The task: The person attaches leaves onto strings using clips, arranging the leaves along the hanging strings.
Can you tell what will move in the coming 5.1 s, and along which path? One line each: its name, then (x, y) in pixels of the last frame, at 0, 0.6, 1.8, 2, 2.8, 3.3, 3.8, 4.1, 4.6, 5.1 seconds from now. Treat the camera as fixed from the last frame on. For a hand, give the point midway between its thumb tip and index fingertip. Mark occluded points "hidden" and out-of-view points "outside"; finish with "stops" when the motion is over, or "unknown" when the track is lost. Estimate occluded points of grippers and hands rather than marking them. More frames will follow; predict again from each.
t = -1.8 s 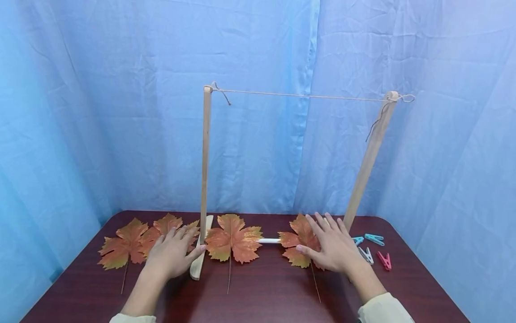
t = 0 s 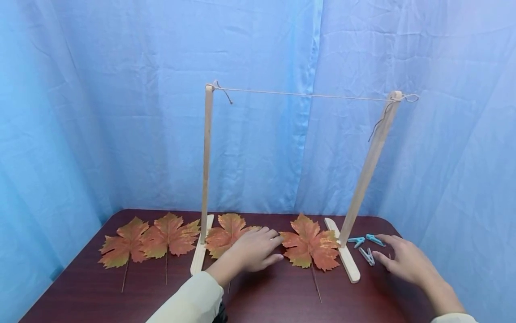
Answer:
orange maple leaf: (310, 243) (310, 243) (312, 240) (312, 240) (312, 241) (304, 237) (291, 234) (294, 233) (298, 220) (305, 215)
pink clothespin: hidden (384, 258) (384, 256) (383, 256) (380, 244) (377, 232) (376, 214) (376, 202) (367, 183) (364, 157)
left hand: (287, 247) (312, 257) (320, 276) (319, 275) (320, 277) (319, 270) (320, 253) (319, 233) (320, 211) (325, 191)
right hand: (374, 243) (382, 250) (379, 252) (379, 251) (378, 240) (376, 229) (372, 214) (373, 203) (367, 186) (365, 160)

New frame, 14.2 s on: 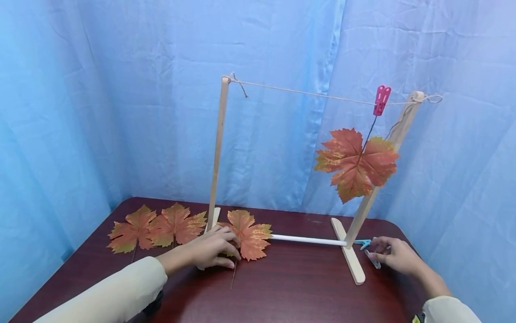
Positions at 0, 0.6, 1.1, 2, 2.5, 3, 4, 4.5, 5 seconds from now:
orange maple leaf: (247, 236) (251, 237) (249, 236) (248, 232) (249, 230) (256, 223) (253, 224) (267, 217) (287, 208)
white clothespin: (373, 259) (371, 259) (370, 254) (369, 251) (363, 250) (352, 245) (333, 224) (328, 201) (336, 169)
left hand: (242, 262) (249, 264) (252, 267) (255, 255) (259, 248) (264, 238) (279, 207) (285, 190) (299, 178)
right hand: (371, 249) (368, 251) (370, 253) (370, 249) (364, 248) (351, 244) (330, 222) (327, 199) (336, 166)

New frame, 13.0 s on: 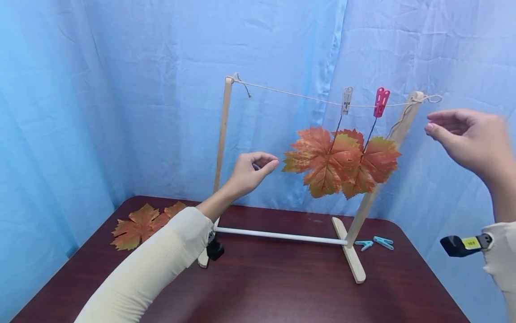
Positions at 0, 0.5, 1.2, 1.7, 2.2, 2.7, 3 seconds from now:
orange maple leaf: (169, 214) (169, 214) (169, 214) (169, 214) (169, 214) (184, 219) (184, 218)
left hand: (282, 162) (268, 192) (237, 226) (209, 236) (191, 243) (185, 250) (183, 252)
right hand: (430, 124) (418, 176) (393, 229) (385, 237) (383, 241) (385, 246) (387, 248)

